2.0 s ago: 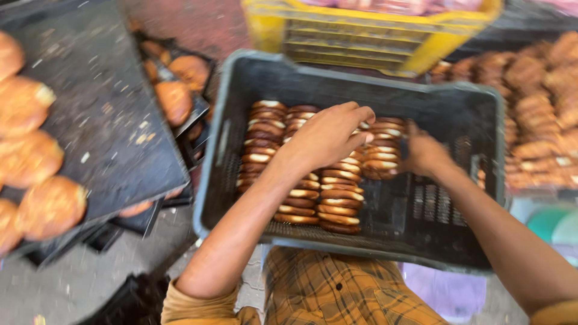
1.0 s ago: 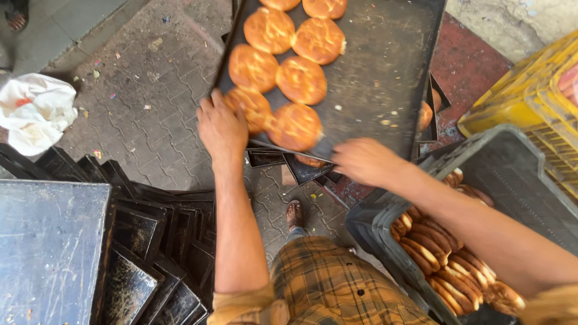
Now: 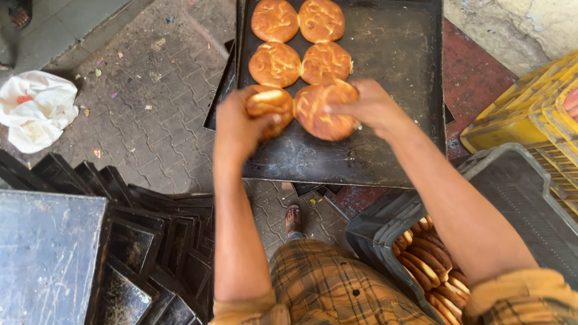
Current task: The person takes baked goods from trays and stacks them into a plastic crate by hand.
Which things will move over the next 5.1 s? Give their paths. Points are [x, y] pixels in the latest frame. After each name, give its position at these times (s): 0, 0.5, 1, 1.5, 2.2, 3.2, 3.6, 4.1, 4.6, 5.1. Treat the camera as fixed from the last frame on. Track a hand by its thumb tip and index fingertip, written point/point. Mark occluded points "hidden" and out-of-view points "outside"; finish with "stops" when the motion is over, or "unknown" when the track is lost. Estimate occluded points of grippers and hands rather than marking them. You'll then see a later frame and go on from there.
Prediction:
stack of round buns: [269, 108] [266, 109] [284, 150] [309, 95] [314, 147] [303, 82] [331, 76] [363, 82] outside outside
stack of round buns: [327, 109] [316, 109] [338, 145] [362, 84] [366, 128] [313, 19] [398, 65] [353, 126] outside outside
left hand: [278, 121]/[264, 95] [275, 109]/[252, 82] [298, 156]/[275, 114] [319, 89]/[289, 69] [326, 148]/[288, 107] [312, 91]/[285, 59] [333, 102]/[322, 46] [323, 54]/[333, 55] outside outside/[524, 321]
right hand: [325, 113]/[327, 97] [311, 114]/[330, 88] [335, 152]/[337, 125] [360, 99]/[361, 67] [363, 152]/[354, 98] [309, 26]/[334, 5] [400, 108]/[419, 45] [329, 160]/[333, 97] [479, 270]/outside outside

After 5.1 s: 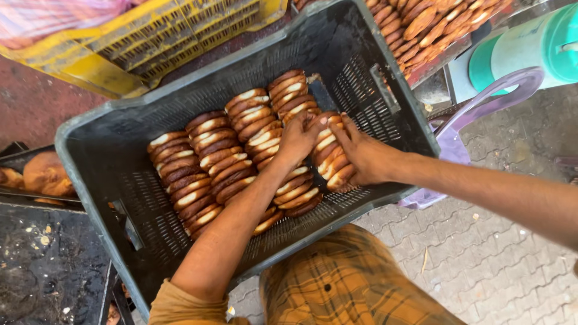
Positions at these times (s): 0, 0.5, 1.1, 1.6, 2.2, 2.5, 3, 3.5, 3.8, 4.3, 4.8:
dark metal baking tray: [41, 275] [41, 275] [41, 275] [41, 275] [67, 243] [40, 258] outside outside outside outside hidden
stack of round buns: [327, 135] [322, 143] [307, 155] [229, 285] hidden hidden hidden hidden hidden hidden hidden
stack of round buns: [339, 169] [333, 169] [323, 183] [251, 315] hidden hidden hidden hidden hidden hidden hidden
left hand: [325, 122]/[321, 124] [326, 134]/[324, 127] [294, 133]/[299, 119] [132, 297]/[106, 275] outside outside outside outside outside outside outside
right hand: [344, 192]/[333, 117] [335, 179]/[337, 129] [316, 182]/[334, 125] [184, 223]/[164, 200] [99, 200]/[105, 179] [97, 183]/[109, 171] outside outside outside [85, 318]/[41, 302] [48, 323]/[7, 295]

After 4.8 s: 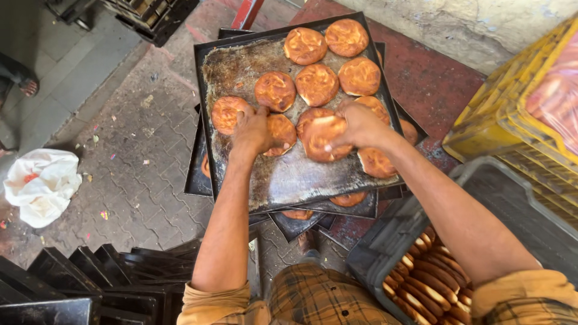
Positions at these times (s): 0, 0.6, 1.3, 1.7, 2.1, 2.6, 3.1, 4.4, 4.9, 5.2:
stack of round buns: [275, 135] [276, 80] [259, 98] [244, 131] [248, 126] [291, 124] [312, 125] outside outside outside
stack of round buns: [325, 135] [327, 130] [324, 91] [313, 66] [300, 93] [309, 158] [310, 160] outside outside outside
left hand: [286, 149]/[267, 109] [286, 96]/[261, 69] [277, 110]/[258, 85] [263, 134]/[229, 116] [268, 141]/[242, 109] [299, 135]/[295, 109] [298, 105]/[308, 112] outside [531, 247]/[570, 270] [542, 238]/[561, 257]
right hand: [329, 151]/[336, 117] [330, 150]/[325, 118] [338, 105]/[335, 84] [319, 68]/[325, 56] [311, 112]/[319, 70] [318, 180]/[317, 122] [309, 183]/[321, 111] outside outside outside

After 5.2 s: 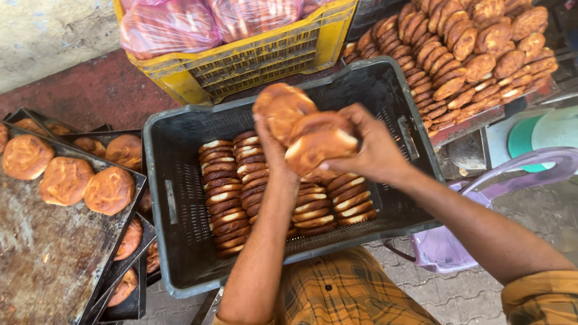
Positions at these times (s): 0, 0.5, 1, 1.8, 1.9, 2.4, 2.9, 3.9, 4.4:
stack of round buns: [284, 113] [281, 126] [302, 128] [324, 138] [325, 138] [373, 149] [363, 149] hidden hidden
stack of round buns: [322, 144] [354, 115] stops
stack of round buns: hidden hidden hidden hidden hidden [293, 126] [296, 125] [107, 191] [140, 189]
round golden bun: [66, 181] [66, 181] [66, 181] [66, 181] [66, 181] [66, 181] [66, 181] [66, 181] [83, 185]
left hand: [254, 113]/[287, 102] [247, 133]/[260, 126] [268, 129]/[285, 124] [291, 137]/[305, 124] [289, 137]/[297, 127] [277, 134]/[282, 132] [280, 133]/[285, 129] [51, 205]/[39, 208] [97, 184]/[68, 179]
right hand: [323, 161]/[333, 113] [349, 113]/[356, 98] [347, 120]/[352, 100] [327, 160]/[334, 110] [328, 161]/[336, 115] [365, 144]/[372, 126] [360, 150]/[353, 141] [117, 189]/[114, 169] [158, 191]/[136, 162]

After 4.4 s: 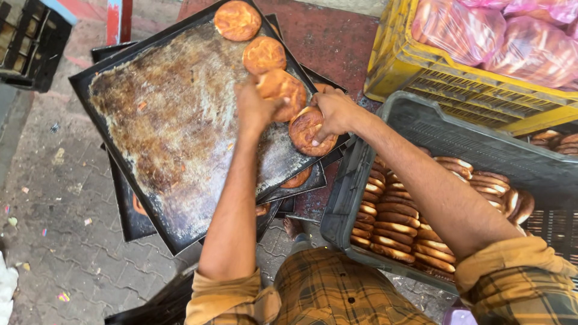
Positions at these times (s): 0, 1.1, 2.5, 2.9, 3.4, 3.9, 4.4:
stack of round buns: [312, 132] outside [491, 286] [525, 289] [525, 289] [525, 289] hidden
pair of round buns: [265, 56] [265, 56] [265, 56] [265, 56] [265, 56] [265, 56] [265, 70]
left hand: [280, 99]/[259, 77] [566, 234]/[543, 199] [480, 296]/[479, 278] [489, 275]/[487, 248] [388, 209]/[383, 196] [282, 127]/[280, 120] [242, 35]/[216, 22]
right hand: [319, 143]/[317, 105] [573, 279]/outside [485, 283]/[487, 263] outside outside [421, 159]/[420, 122] [276, 88]/[271, 49]

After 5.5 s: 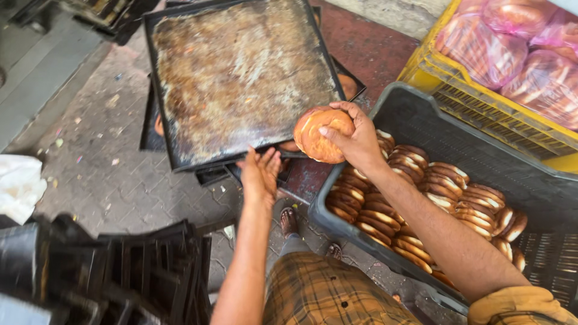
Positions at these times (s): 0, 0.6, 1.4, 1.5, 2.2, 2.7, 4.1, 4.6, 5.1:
stained metal baking tray: [242, 81] [259, 85] [76, 202] [17, 251] outside outside hidden hidden hidden
pair of round buns: [324, 135] [325, 141] outside outside [52, 315] [279, 148] [312, 128] [309, 90] [312, 88]
stack of round buns: hidden hidden hidden hidden hidden hidden [271, 126] [265, 78] [273, 83]
left hand: [249, 149]/[259, 152] [263, 127]/[264, 137] [16, 246]/[48, 237] outside outside [236, 190]/[239, 171] [281, 127]/[267, 99] [275, 75]/[251, 46] [279, 90]/[261, 57]
right hand: [321, 131]/[329, 107] [332, 128]/[334, 123] [144, 324]/[146, 275] outside/[119, 301] [50, 294]/[55, 272] [285, 147]/[281, 123] [313, 135]/[313, 108] [308, 100]/[322, 71] [311, 95]/[317, 74]

